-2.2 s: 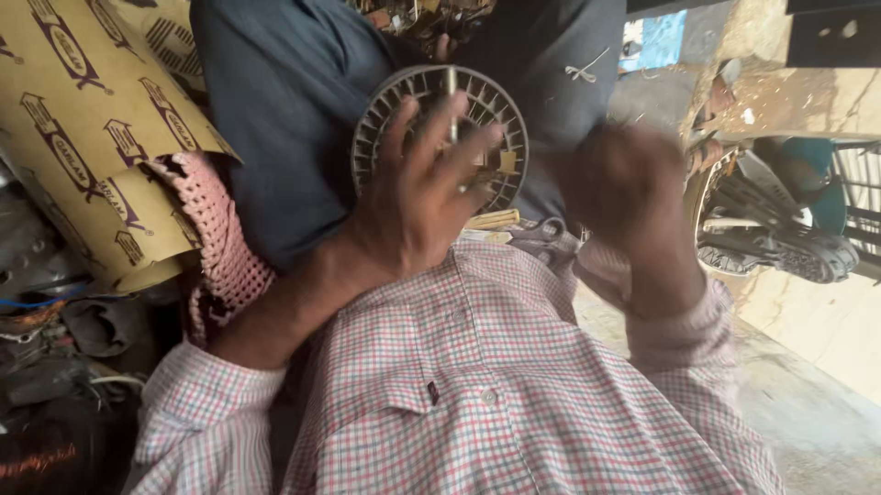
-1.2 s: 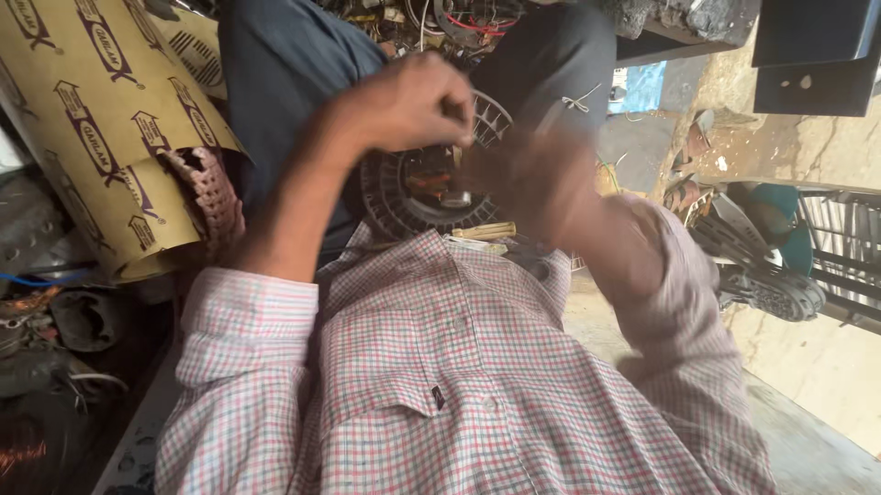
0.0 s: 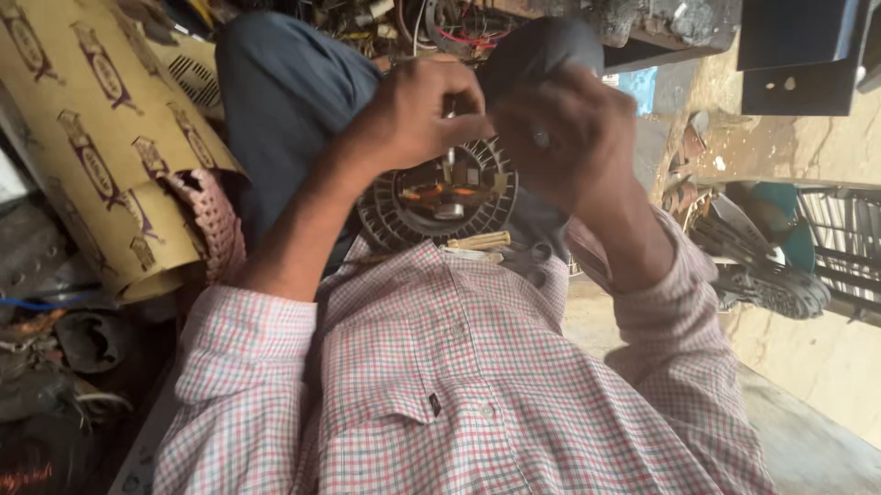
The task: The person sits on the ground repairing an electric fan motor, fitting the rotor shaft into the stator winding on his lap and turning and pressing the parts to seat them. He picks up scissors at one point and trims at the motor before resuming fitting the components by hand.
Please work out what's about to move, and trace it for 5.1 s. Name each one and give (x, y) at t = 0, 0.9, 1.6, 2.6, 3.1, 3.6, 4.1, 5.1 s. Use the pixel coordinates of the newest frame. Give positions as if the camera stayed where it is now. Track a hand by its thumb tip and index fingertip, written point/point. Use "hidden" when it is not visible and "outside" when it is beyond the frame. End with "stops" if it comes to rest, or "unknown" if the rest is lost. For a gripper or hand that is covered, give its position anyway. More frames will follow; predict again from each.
motor armature with steel shaft and copper windings: (449, 179) (458, 182) (451, 163) (444, 182) (449, 176) (458, 175) (453, 152) (449, 178)
thin copper wire: (487, 127) (511, 153) (513, 163) (497, 134) (490, 120) (493, 135) (497, 149) hidden
left hand: (504, 134)/(476, 112) (465, 220)/(448, 227) (455, 214)/(462, 196) (481, 143)/(475, 129) (480, 129)/(467, 115) (458, 167)/(464, 157) (454, 206)/(456, 199) (483, 132)/(479, 124)
right hand: (523, 120)/(528, 117) (519, 134)/(542, 125) (511, 168)/(515, 161) (490, 203)/(480, 200) (496, 118)/(505, 102) (500, 118)/(500, 99) (513, 175)/(505, 163) (487, 227)/(473, 219)

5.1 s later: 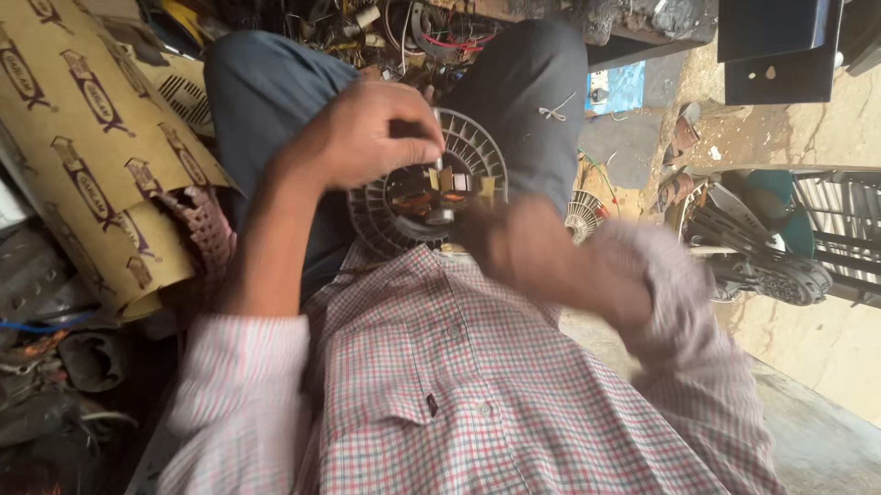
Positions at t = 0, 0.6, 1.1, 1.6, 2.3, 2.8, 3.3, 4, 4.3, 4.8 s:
thin copper wire: hidden hidden (479, 113) (499, 194) (538, 118) (483, 109) (471, 149) (478, 163) (477, 160) (474, 155)
left hand: (468, 139)/(463, 131) (467, 130)/(454, 122) (468, 132)/(448, 123) (449, 220)/(445, 216) (489, 190)/(477, 179) (473, 147)/(453, 135) (447, 207)/(444, 202) (444, 218)/(438, 213) (478, 145)/(464, 131) (435, 212)/(428, 194)
right hand: (479, 231)/(465, 223) (473, 196)/(452, 184) (489, 100)/(497, 96) (523, 199)/(523, 184) (561, 118)/(568, 107) (497, 65)/(510, 62) (484, 139)/(486, 131) (499, 165)/(496, 154) (502, 143)/(525, 99) (486, 116)/(503, 94)

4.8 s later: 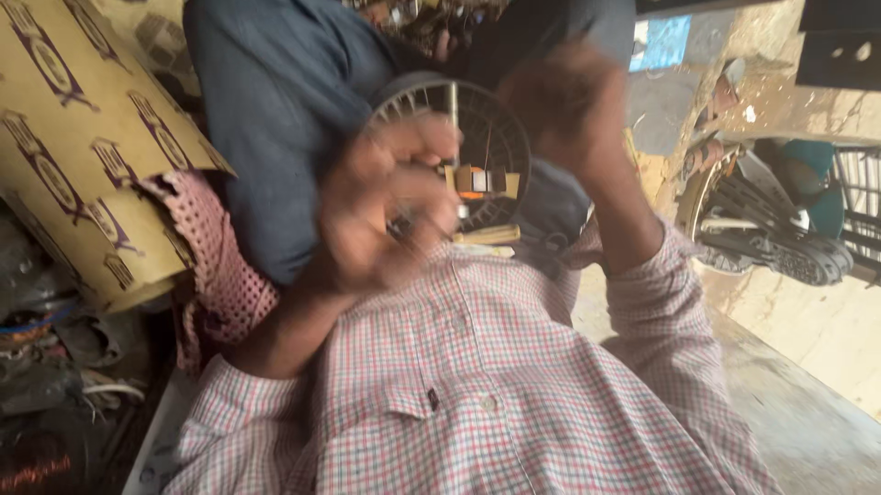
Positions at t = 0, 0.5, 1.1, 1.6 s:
motor armature with steel shaft and copper windings: (458, 179) (452, 182) (449, 163) (440, 157)
thin copper wire: (490, 135) (474, 199) hidden hidden
left hand: (443, 212)/(437, 190) (454, 203)/(442, 183) (447, 179)/(448, 168) (372, 38)/outside
right hand: (508, 90)/(529, 65) (474, 209)/(499, 188) (472, 187)/(492, 166) outside

